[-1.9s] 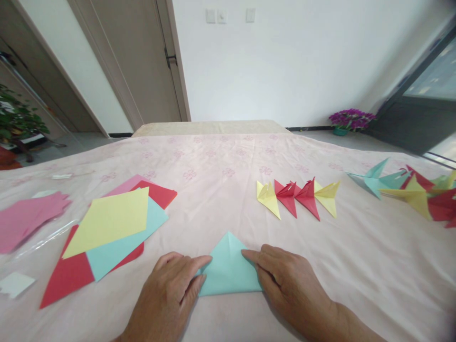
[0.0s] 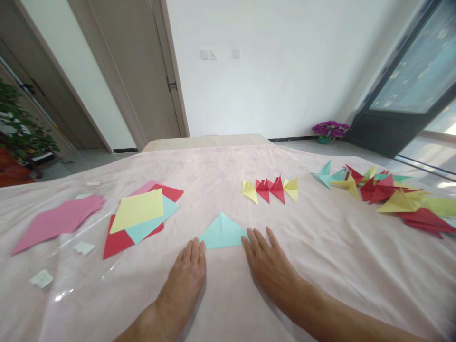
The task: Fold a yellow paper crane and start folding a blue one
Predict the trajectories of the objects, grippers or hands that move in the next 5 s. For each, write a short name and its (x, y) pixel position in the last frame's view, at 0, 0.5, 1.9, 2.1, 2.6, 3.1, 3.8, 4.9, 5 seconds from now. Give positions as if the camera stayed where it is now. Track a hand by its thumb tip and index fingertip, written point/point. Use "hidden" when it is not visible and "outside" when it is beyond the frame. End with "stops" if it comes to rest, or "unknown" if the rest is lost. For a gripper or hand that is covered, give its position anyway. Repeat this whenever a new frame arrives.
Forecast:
light blue origami paper: (222, 234) (223, 234) (218, 250) (220, 246) (225, 235) (222, 234) stops
left hand: (189, 265)/(203, 246) (170, 265)/(191, 246) (203, 252)/(206, 249) (200, 248)/(211, 242) (209, 238)/(202, 248) (201, 233)/(203, 220) (202, 233)/(206, 230) (202, 232)/(205, 233) (202, 232)/(205, 234)
right hand: (252, 256)/(242, 239) (267, 244)/(261, 250) (239, 247)/(231, 248) (242, 245)/(233, 246) (249, 238)/(243, 219) (244, 233)/(239, 217) (243, 235)/(235, 229) stops

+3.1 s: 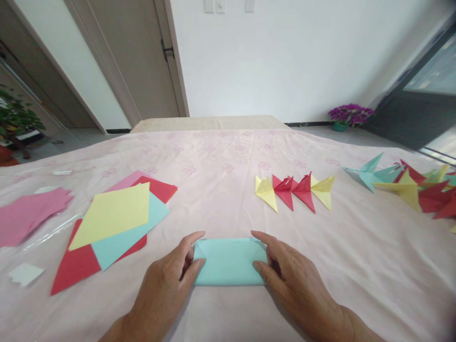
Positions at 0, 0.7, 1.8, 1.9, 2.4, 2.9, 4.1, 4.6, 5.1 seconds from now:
light blue origami paper: (229, 262) (228, 261) (228, 261) (228, 260) (231, 260) (227, 264) (241, 274) (251, 289) (237, 292)
left hand: (198, 258)/(202, 237) (200, 259)/(205, 253) (199, 256)/(204, 257) (200, 257)/(204, 260) (208, 269)/(212, 273) (190, 309)/(221, 285) (231, 279)/(238, 240) (207, 295)/(215, 303) (204, 297)/(217, 295)
right hand: (262, 261)/(254, 235) (261, 266)/(248, 254) (259, 264)/(247, 252) (258, 265)/(246, 251) (242, 283)/(240, 284) (254, 301)/(232, 296) (288, 289)/(259, 274) (276, 264)/(263, 261) (286, 302)/(262, 297)

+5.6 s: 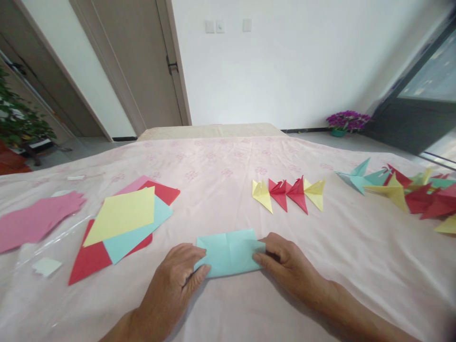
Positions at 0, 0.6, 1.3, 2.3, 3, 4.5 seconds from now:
left hand: (209, 267)/(208, 264) (207, 251)/(197, 265) (206, 247)/(200, 262) (203, 247)/(196, 255) (201, 243)/(195, 253) (219, 330)/(231, 263)
right hand: (257, 254)/(254, 259) (251, 246)/(242, 243) (250, 246)/(242, 242) (249, 246)/(243, 242) (249, 246)/(242, 239) (271, 275)/(239, 259)

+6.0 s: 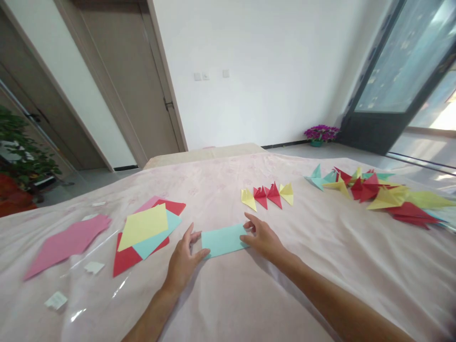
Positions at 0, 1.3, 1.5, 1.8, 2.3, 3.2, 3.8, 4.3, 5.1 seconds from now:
light blue origami paper: (224, 240) (218, 255) (218, 255) (226, 245) (224, 244) (220, 244) (226, 259) stops
left hand: (206, 246)/(193, 223) (191, 270)/(196, 276) (191, 268)/(195, 277) (192, 251)/(202, 238) (208, 251)/(203, 234) (199, 253)/(201, 252) (196, 252)/(204, 253) (203, 262)/(213, 249) (190, 264)/(202, 253)
right hand: (244, 237)/(245, 214) (244, 238)/(247, 215) (241, 240)/(244, 218) (248, 239)/(247, 220) (248, 236)/(246, 218) (242, 238)/(237, 234) (249, 239)/(236, 241) (244, 241)/(232, 243) (268, 239)/(242, 235)

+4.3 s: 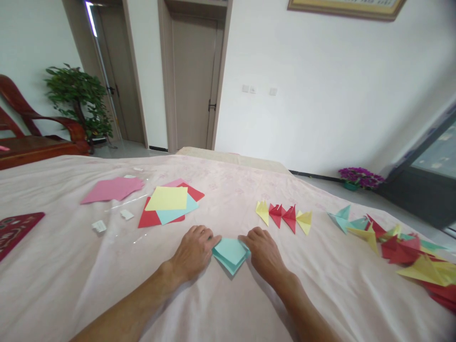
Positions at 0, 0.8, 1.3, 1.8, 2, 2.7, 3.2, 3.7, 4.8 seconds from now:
light blue origami paper: (231, 255) (230, 255) (234, 255) (225, 241) (225, 248) (226, 239) (233, 252) (234, 250) (227, 238)
left hand: (211, 247)/(222, 241) (199, 245)/(210, 240) (209, 262)/(229, 248) (211, 232)/(207, 244) (212, 232)/(209, 244) (223, 253)/(230, 252) (221, 254)/(222, 255) (209, 241)/(216, 246) (212, 243)/(210, 246)
right hand: (251, 246)/(239, 243) (274, 255)/(250, 241) (256, 248)/(245, 238) (246, 235)/(249, 223) (242, 240)/(245, 225) (244, 237)/(242, 231) (255, 246)/(238, 234) (257, 242)/(245, 243) (246, 242)/(251, 251)

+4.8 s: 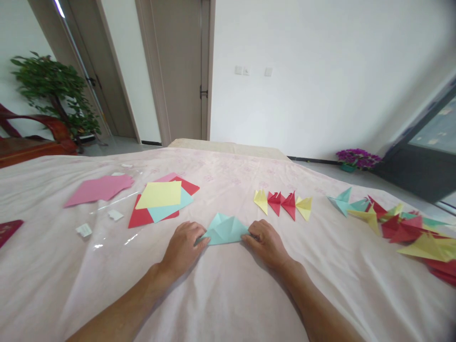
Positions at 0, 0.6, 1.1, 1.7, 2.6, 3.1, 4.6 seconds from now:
light blue origami paper: (224, 231) (223, 230) (222, 230) (224, 228) (222, 231) (227, 255) (239, 249)
left hand: (208, 237)/(205, 242) (204, 237)/(199, 243) (199, 235)/(198, 239) (211, 246)/(224, 244) (197, 239)/(204, 239) (200, 238)/(211, 241) (212, 238)/(226, 235)
right hand: (243, 234)/(250, 242) (243, 229)/(240, 219) (243, 229)/(241, 219) (234, 235)/(238, 216) (253, 246)/(235, 243) (255, 220)/(252, 214) (243, 230)/(242, 221)

